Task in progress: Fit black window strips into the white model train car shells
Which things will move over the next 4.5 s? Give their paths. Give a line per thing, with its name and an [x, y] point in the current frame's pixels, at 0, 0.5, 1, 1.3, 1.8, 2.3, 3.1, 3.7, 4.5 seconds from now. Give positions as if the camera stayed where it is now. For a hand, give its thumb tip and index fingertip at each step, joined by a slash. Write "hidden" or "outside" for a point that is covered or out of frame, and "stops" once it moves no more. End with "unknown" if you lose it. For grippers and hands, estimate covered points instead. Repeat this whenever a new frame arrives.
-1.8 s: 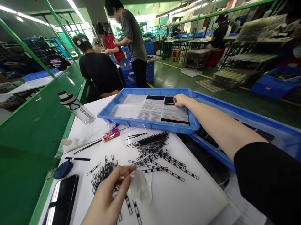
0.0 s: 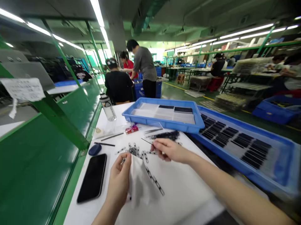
white wiping cloth: [139, 179] [127, 158] [132, 160] [130, 165] [132, 163] [119, 162] [136, 161] [142, 168] [148, 167]
black window strip: [150, 144] [139, 151] [140, 164] [140, 166] [141, 164] [142, 158] [144, 176] [150, 177] [153, 181]
left hand: [133, 152]/[131, 158] [122, 152]/[116, 151] [132, 155]/[127, 154] [131, 156]/[123, 155] [134, 151]/[123, 152] [112, 148]/[106, 152] [140, 156]/[133, 160] [148, 159]/[143, 161] [159, 168]/[151, 165]
right hand: [151, 142]/[152, 152] [142, 153]/[141, 164] [138, 162]/[137, 176] [139, 165]/[143, 176] [144, 165]/[141, 173] [146, 159]/[140, 167] [143, 174]/[151, 183] [146, 161]/[142, 158] [146, 153]/[148, 155]

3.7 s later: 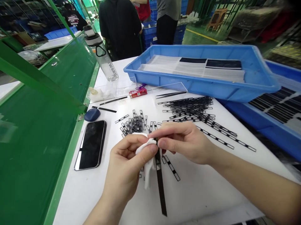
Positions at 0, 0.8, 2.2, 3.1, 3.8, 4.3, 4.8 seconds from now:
white wiping cloth: [146, 156] [158, 151] [154, 148] [150, 147] [139, 145] [126, 136] [150, 142]
black window strip: [160, 178] [165, 175] [162, 145] [166, 132] [168, 123] [172, 113] [157, 143]
left hand: [159, 143]/[148, 143] [176, 155]/[162, 147] [165, 148]/[151, 136] [162, 144]/[143, 133] [153, 144]/[133, 135] [121, 123]/[113, 120] [156, 142]/[144, 124]
right hand: [155, 145]/[148, 139] [155, 129]/[158, 131] [170, 112]/[178, 112] [175, 107]/[175, 113] [189, 99]/[188, 104] [202, 84]/[200, 92] [170, 115]/[169, 120]

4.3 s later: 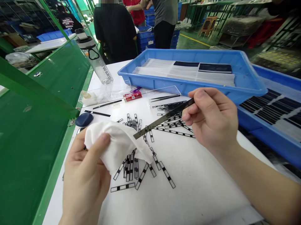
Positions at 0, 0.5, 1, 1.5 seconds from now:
white wiping cloth: [118, 144] [143, 149] [142, 154] [144, 151]
black window strip: [165, 118] [150, 151] [152, 154] [154, 156]
left hand: [112, 130]/[104, 127] [148, 150]/[137, 131] [155, 155]/[139, 139] [157, 157]/[137, 140]
right hand: [194, 90]/[192, 98] [162, 122]/[162, 126] [162, 125]/[162, 130] [160, 127]/[162, 136]

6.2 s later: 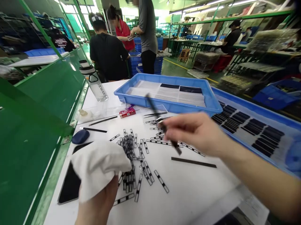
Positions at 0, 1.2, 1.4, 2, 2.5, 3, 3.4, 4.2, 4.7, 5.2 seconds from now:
white wiping cloth: hidden [145, 164] [143, 162] [141, 163] [144, 166] [144, 164] [143, 160] [142, 159] [145, 161] [156, 165]
black window strip: [163, 126] [144, 191] [142, 191] [145, 184] [143, 185] [147, 189] [148, 186] [153, 179] [161, 177] [165, 175]
right hand: [163, 131]/[156, 126] [153, 163]/[148, 163] [152, 164]/[147, 163] [150, 169]/[146, 163] [151, 172]/[150, 166] [151, 163]/[154, 163] [153, 158]/[153, 159] [155, 152]/[156, 154] [156, 148]/[157, 151] [160, 142]/[163, 143]

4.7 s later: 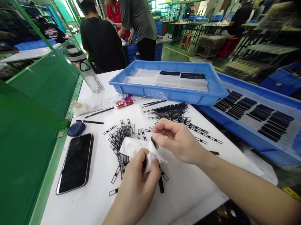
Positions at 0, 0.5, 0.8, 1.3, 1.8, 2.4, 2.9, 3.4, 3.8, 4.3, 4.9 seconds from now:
white wiping cloth: [141, 151] [152, 154] [146, 151] [146, 149] [132, 155] [113, 162] [121, 161] [146, 163] [151, 174] stops
black window strip: [158, 166] [162, 164] [150, 164] [149, 154] [173, 175] [166, 176] [169, 167] [152, 168] [151, 157] [155, 150] [162, 135]
left hand: [155, 157]/[150, 172] [161, 159]/[155, 169] [157, 152]/[150, 151] [144, 148]/[142, 153] unknown
right hand: [152, 137]/[154, 139] [156, 129]/[160, 131] [153, 133]/[155, 133] [159, 121]/[161, 120] [157, 163]/[156, 160] [170, 178]/[161, 178] [165, 154]/[162, 151] [155, 154]/[153, 138] [150, 155]/[149, 145] [154, 144]/[153, 133] [161, 128]/[159, 117]

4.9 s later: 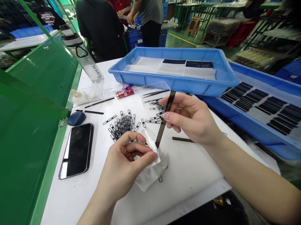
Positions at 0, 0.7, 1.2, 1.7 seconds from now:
white wiping cloth: [151, 164] [135, 143] [145, 152] [146, 153]
black window strip: [163, 124] [169, 114] [161, 121] [165, 119]
left hand: [161, 151]/[146, 144] [128, 134]/[114, 132] [152, 147]/[135, 141] [151, 155]/[135, 143]
right hand: [162, 116]/[161, 104] [171, 101]/[170, 93] [159, 118]/[158, 111] [166, 110]/[166, 101]

